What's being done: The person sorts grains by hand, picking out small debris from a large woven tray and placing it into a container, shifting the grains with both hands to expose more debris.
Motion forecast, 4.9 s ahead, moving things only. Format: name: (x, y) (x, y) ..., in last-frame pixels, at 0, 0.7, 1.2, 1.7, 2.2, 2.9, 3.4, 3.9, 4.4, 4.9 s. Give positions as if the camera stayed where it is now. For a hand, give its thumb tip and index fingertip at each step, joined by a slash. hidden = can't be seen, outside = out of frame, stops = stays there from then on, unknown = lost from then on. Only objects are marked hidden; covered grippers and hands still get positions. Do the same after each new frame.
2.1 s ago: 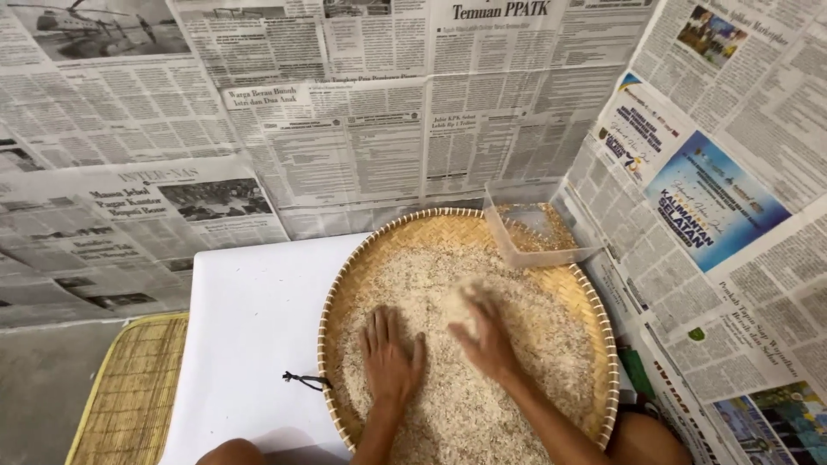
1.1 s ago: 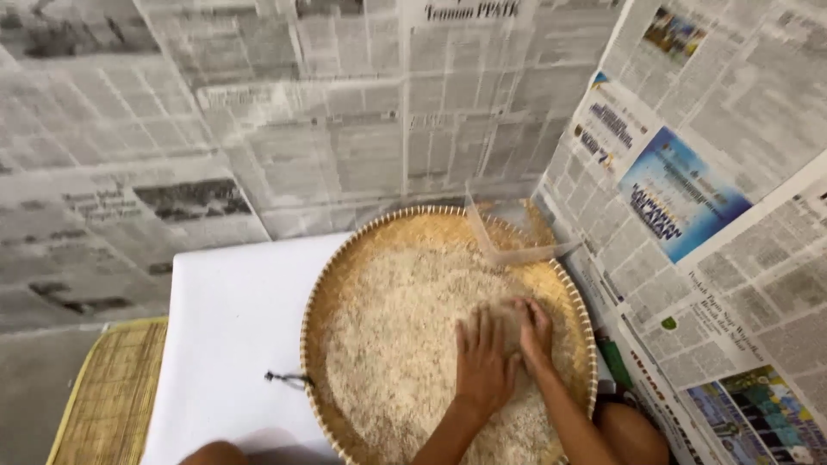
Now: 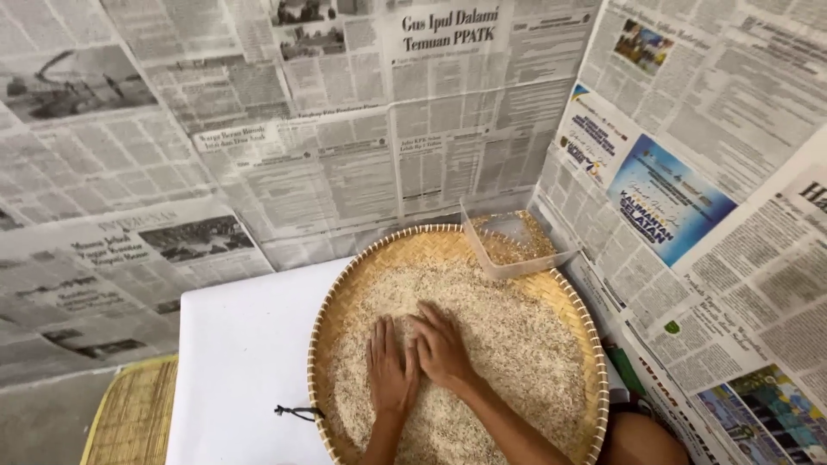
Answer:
pile of rice grains: (455, 368) (452, 369) (454, 361) (459, 370) (454, 371) (459, 377) (463, 355) (457, 365) (456, 389) (461, 380)
left hand: (412, 341)/(387, 320) (478, 335)/(454, 304) (456, 353)/(422, 319) (427, 357)/(399, 332) (440, 361)/(406, 330) (459, 348)/(440, 322) (464, 360)/(441, 329) (459, 364)/(434, 333) (460, 368)/(431, 336) (486, 379)/(456, 326)
right hand: (418, 335)/(408, 319) (509, 329)/(513, 302) (477, 322)/(486, 296) (419, 315)/(422, 301) (495, 350)/(493, 318) (478, 306)/(477, 315) (482, 334)/(476, 336) (516, 374)/(513, 358) (482, 372)/(482, 336) (469, 356)/(463, 321)

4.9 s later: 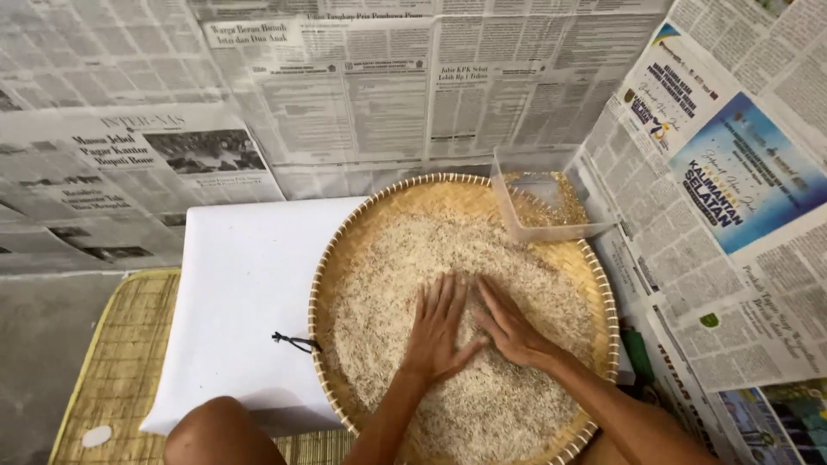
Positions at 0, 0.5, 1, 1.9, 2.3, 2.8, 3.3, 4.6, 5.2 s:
left hand: (490, 336)/(466, 279) (408, 272)/(396, 245) (469, 296)/(460, 288) (518, 362)/(489, 304) (452, 301)/(426, 249) (476, 323)/(456, 272) (415, 302)/(384, 267) (408, 315)/(424, 293) (473, 320)/(467, 326)
right hand: (476, 310)/(474, 275) (514, 274)/(534, 252) (471, 320)/(472, 291) (506, 283)/(507, 270) (520, 286)/(504, 255) (489, 316)/(479, 291) (500, 301)/(496, 279) (512, 296)/(509, 300) (488, 320)/(485, 323)

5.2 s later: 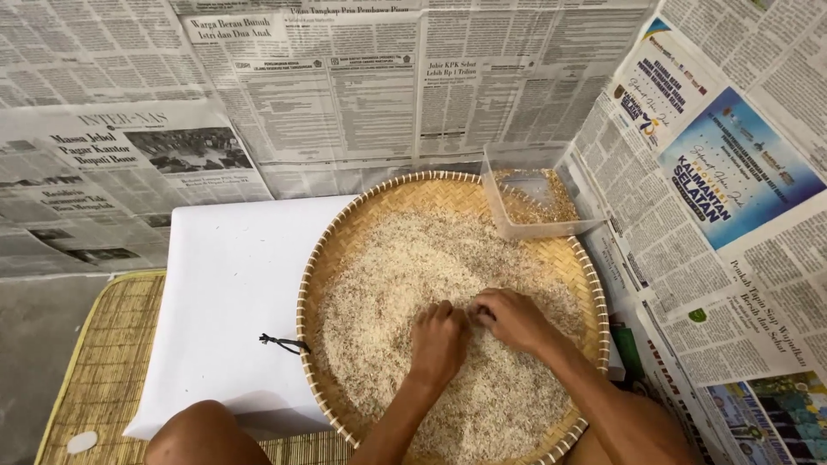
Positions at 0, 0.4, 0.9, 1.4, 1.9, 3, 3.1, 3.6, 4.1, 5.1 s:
left hand: (466, 318)/(460, 324) (448, 321)/(446, 319) (444, 326)/(445, 325) (445, 310)/(455, 316) (459, 307)/(466, 321) (455, 344)/(409, 290) (486, 352)/(440, 287) (473, 328)/(463, 282) (427, 312)/(430, 294) (450, 337)/(444, 310)
right hand: (480, 318)/(478, 321) (491, 301)/(481, 296) (491, 304)/(485, 310) (490, 300)/(484, 295) (470, 309)/(466, 303) (496, 267)/(490, 262) (496, 282)/(490, 274) (521, 316)/(519, 301) (498, 285)/(495, 277) (504, 266)/(501, 252)

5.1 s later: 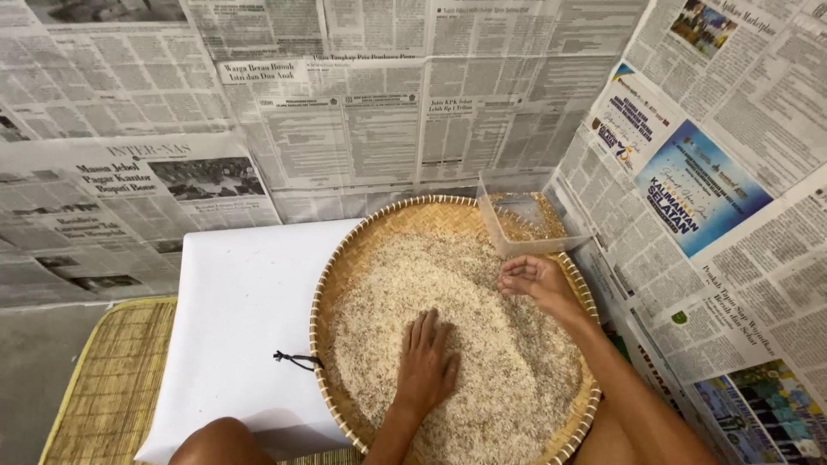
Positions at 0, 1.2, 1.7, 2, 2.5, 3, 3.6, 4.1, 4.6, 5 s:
left hand: (456, 352)/(450, 325) (453, 341)/(438, 315) (451, 321)/(452, 309) (450, 324)/(450, 326) (452, 301)/(449, 295) (443, 306)/(446, 305) (460, 312)/(466, 307) (446, 323)/(454, 316) (457, 345)/(404, 309) (462, 353)/(466, 314)
right hand: (506, 282)/(502, 270) (474, 306)/(468, 305) (486, 297)/(484, 295) (506, 289)/(499, 282) (526, 293)/(513, 288) (563, 237)/(560, 236) (476, 311)/(471, 307) (526, 246)/(523, 244) (516, 381)/(514, 309) (506, 339)/(480, 302)

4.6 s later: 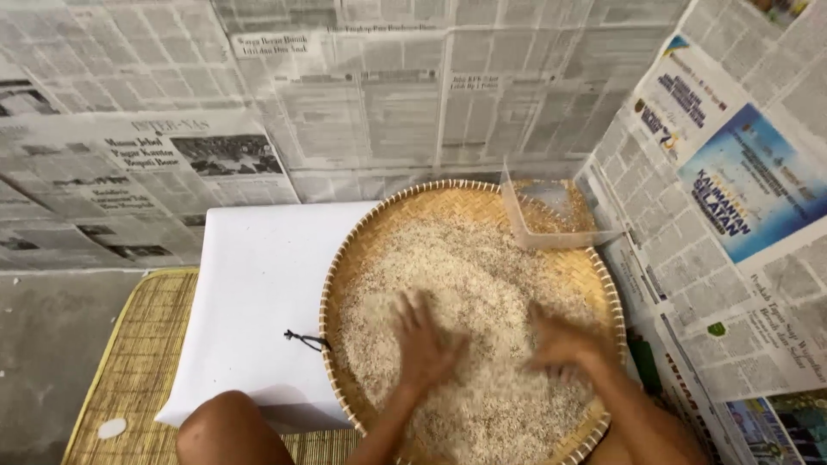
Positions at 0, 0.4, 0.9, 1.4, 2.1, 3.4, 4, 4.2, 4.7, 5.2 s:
left hand: (470, 331)/(419, 290) (477, 339)/(483, 300) (444, 300)/(446, 280) (517, 376)/(512, 381) (474, 312)/(439, 295) (446, 254)/(490, 259) (511, 299)/(495, 272) (559, 409)/(549, 330) (472, 336)/(457, 284) (452, 308)/(456, 294)
right hand: (530, 372)/(534, 299) (523, 328)/(499, 289) (530, 306)/(521, 281) (532, 319)/(528, 319) (516, 320)/(516, 316) (487, 314)/(485, 308) (547, 247)/(542, 244) (560, 250)/(556, 242) (529, 345)/(553, 292) (528, 303)/(527, 292)

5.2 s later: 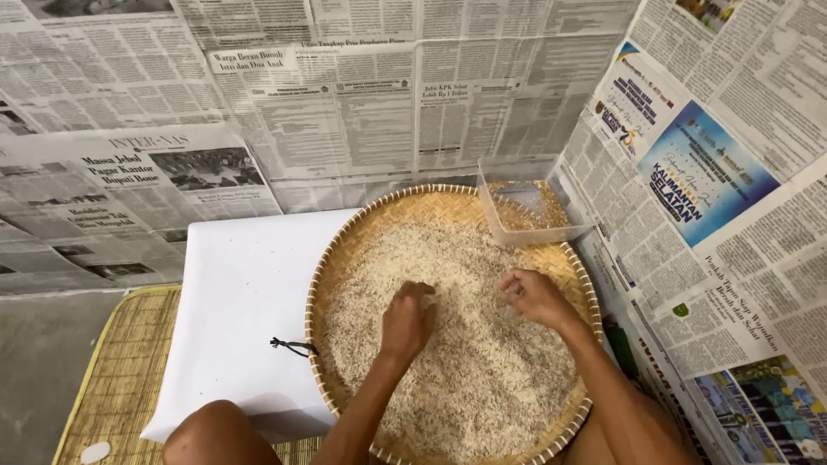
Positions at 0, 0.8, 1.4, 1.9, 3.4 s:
left hand: (430, 309)/(434, 295) (439, 310)/(442, 309) (441, 301)/(441, 294) (434, 299)/(437, 293) (426, 308)/(430, 285)
right hand: (503, 298)/(502, 288) (462, 282)/(465, 283) (465, 281)/(462, 283) (486, 284)/(483, 284) (470, 289)/(462, 276)

